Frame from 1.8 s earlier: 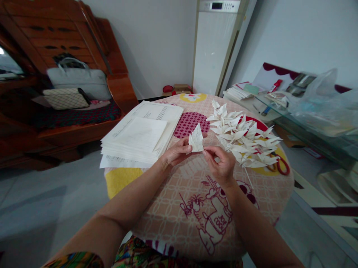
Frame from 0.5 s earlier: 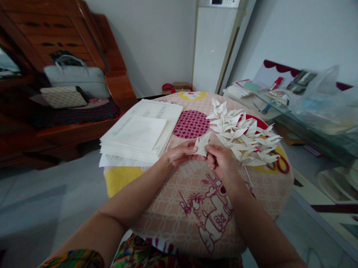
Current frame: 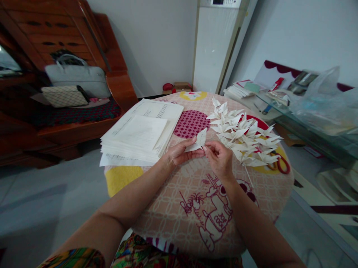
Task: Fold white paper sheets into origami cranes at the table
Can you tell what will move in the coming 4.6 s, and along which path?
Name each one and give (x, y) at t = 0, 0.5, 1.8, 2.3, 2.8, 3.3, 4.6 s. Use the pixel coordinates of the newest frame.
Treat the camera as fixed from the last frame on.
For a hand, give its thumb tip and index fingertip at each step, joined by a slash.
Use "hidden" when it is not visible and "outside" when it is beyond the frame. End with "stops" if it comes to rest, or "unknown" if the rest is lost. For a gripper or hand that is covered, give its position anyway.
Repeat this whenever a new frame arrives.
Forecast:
white origami crane: (199, 141) (200, 141) (199, 148) (200, 147) (202, 143) (203, 144) (205, 146)
left hand: (197, 139)/(200, 142) (202, 146)/(202, 140) (203, 157)/(201, 136) (194, 152)/(199, 137) (195, 147)/(203, 139) (196, 150)/(201, 146) (197, 151)/(203, 147)

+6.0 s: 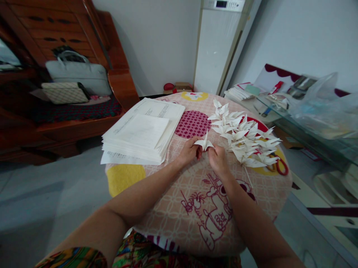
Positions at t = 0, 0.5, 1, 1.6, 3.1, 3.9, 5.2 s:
white origami crane: (205, 144) (202, 147) (198, 147) (201, 145) stops
left hand: (200, 147)/(205, 144) (188, 147)/(191, 131) (187, 140)/(192, 136) (198, 148)/(202, 142) (200, 147)/(201, 143) (200, 145)/(203, 145) (200, 146)/(203, 146)
right hand: (209, 147)/(204, 151) (211, 150)/(210, 150) (216, 153)/(211, 145) (203, 148)/(200, 144) (205, 146)/(202, 146) stops

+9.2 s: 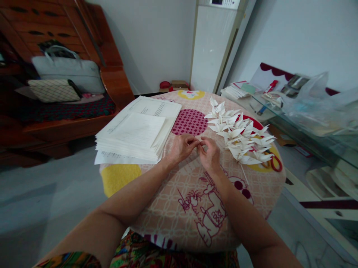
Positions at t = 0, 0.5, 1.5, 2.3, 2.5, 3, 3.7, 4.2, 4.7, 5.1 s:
left hand: (198, 141)/(197, 146) (197, 143)/(198, 143) (194, 147)/(195, 143) (199, 146)/(200, 137) (200, 148)/(201, 135) (201, 148)/(201, 137) (203, 145)/(200, 140) (203, 146)/(200, 146) (201, 146)/(200, 143) (200, 145)/(199, 143)
right hand: (199, 144)/(199, 146) (200, 146)/(200, 146) (207, 147)/(204, 145) (208, 145)/(202, 139) (209, 145)/(203, 147) (207, 144)/(204, 148) (203, 145)/(201, 150) (203, 147)/(201, 154) (200, 147)/(197, 150) (199, 147)/(197, 150)

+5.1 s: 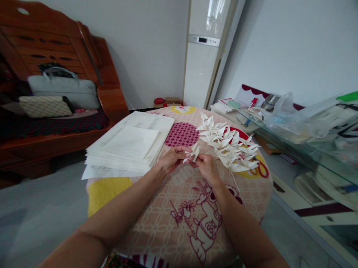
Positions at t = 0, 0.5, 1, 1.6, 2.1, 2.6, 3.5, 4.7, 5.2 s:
left hand: (191, 155)/(190, 153) (191, 155)/(192, 148) (193, 157)/(193, 150) (194, 161)/(194, 155) (193, 160)/(194, 154) (193, 158)/(193, 151) (192, 156)/(193, 148) (184, 150)/(185, 149) (186, 149)/(186, 152)
right hand: (191, 157)/(189, 161) (191, 156)/(190, 160) (193, 156)/(191, 162) (196, 156)/(194, 160) (195, 155)/(194, 160) (193, 156)/(192, 161) (194, 155)/(193, 162) (208, 157)/(201, 149) (199, 158)/(197, 160)

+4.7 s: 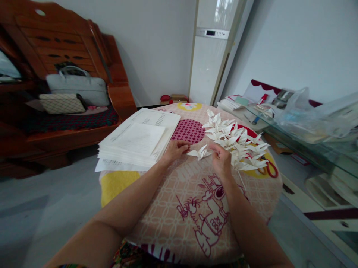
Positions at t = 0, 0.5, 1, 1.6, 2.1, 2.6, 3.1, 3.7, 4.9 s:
white origami crane: (200, 153) (199, 153) (198, 153) (261, 161) (263, 173) stops
left hand: (190, 147)/(191, 146) (192, 146)/(192, 149) (192, 145)/(192, 149) (193, 146)/(191, 150) (192, 147)/(191, 149) (192, 148)/(191, 150) (192, 147)/(191, 149) (189, 149)/(189, 153) (158, 140)/(155, 133)
right hand: (214, 155)/(207, 146) (205, 155)/(203, 157) (205, 155)/(203, 158) (273, 169)/(269, 171) (272, 180)/(268, 181) (268, 177)/(265, 177) (244, 185)/(241, 189) (193, 159)/(193, 163) (195, 159)/(199, 164)

